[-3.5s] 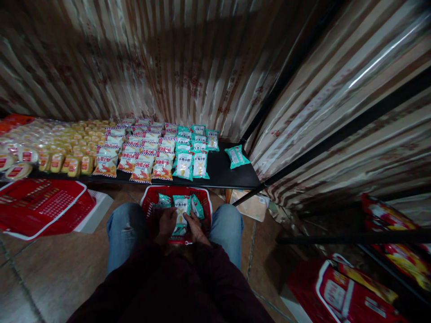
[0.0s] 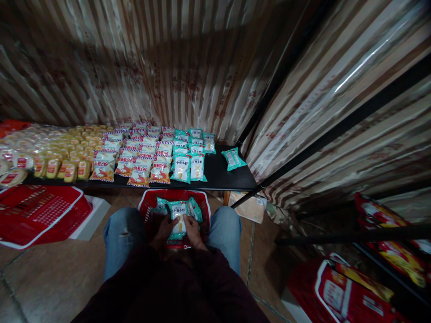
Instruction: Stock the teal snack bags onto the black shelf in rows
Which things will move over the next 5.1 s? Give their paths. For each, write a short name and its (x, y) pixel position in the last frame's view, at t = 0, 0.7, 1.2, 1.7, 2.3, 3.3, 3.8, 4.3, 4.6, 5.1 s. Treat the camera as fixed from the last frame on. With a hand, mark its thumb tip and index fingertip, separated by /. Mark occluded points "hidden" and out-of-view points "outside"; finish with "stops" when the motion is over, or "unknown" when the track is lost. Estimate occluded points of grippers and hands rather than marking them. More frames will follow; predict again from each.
teal snack bag: (178, 219) (182, 222) (182, 223) (185, 214) (199, 197) (214, 183) (217, 179) (219, 176) (221, 172) (220, 165)

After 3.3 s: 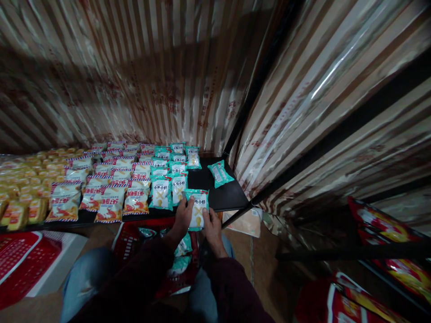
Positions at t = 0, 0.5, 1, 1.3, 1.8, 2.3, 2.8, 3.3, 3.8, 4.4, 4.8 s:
teal snack bag: (197, 209) (200, 203) (203, 199) (205, 192) (203, 184) (202, 178) (202, 171) (198, 166) (197, 165) stops
left hand: (193, 196)/(193, 203) (194, 194)/(196, 200) (197, 189)/(200, 195) (200, 192)/(198, 187) (203, 198)/(197, 185) (202, 189)/(195, 178) (202, 185)/(197, 174) (202, 175)/(197, 170) (202, 173)/(200, 169) (200, 172)/(200, 168) (199, 172)/(196, 167)

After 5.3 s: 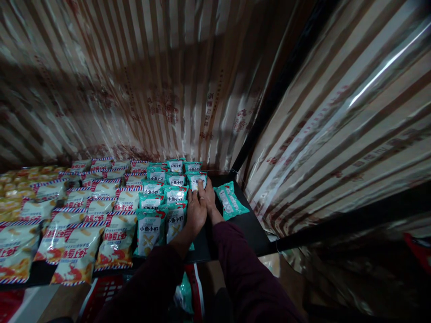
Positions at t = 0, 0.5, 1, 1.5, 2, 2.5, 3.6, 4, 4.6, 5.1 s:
left hand: (200, 198)/(197, 191) (200, 197)/(196, 189) (200, 198)/(194, 190) (202, 200)/(195, 192) (209, 215)/(207, 204) (203, 223)/(199, 211) (204, 245)/(205, 232) (200, 249)/(204, 237) (203, 200)/(199, 193) (203, 203)/(200, 195)
right hand: (200, 180)/(203, 176) (199, 180)/(201, 176) (200, 175)/(201, 174) (203, 179)/(206, 176) (206, 192)/(208, 185) (199, 193)/(201, 183) (194, 189)/(203, 179) (193, 188)/(204, 178) (201, 193)/(202, 182) (202, 197)/(203, 185)

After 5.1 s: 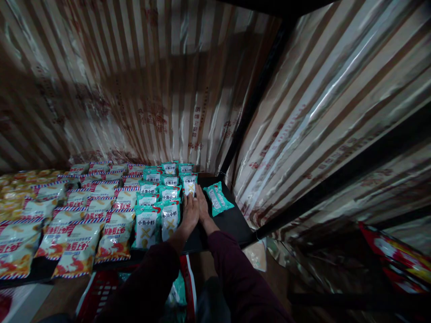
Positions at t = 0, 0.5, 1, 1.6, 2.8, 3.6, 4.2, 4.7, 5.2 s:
teal snack bag: (189, 185) (190, 184) (189, 182) (189, 183) (193, 193) stops
teal snack bag: (218, 198) (218, 198) (218, 198) (218, 198) (205, 223) (201, 235) (189, 257) (175, 283) (155, 300)
left hand: (195, 200)/(192, 194) (194, 196)/(192, 190) (193, 194)/(190, 189) (199, 202)/(196, 195) (209, 239)/(206, 228) (206, 264)/(202, 242) unknown
right hand: (194, 196)/(195, 185) (195, 188)/(198, 180) (194, 174)/(197, 171) (198, 183)/(201, 175) (207, 221)/(209, 214) (204, 236)/(205, 223) (197, 260)/(202, 243) (186, 281)/(186, 262) (169, 302)/(164, 279)

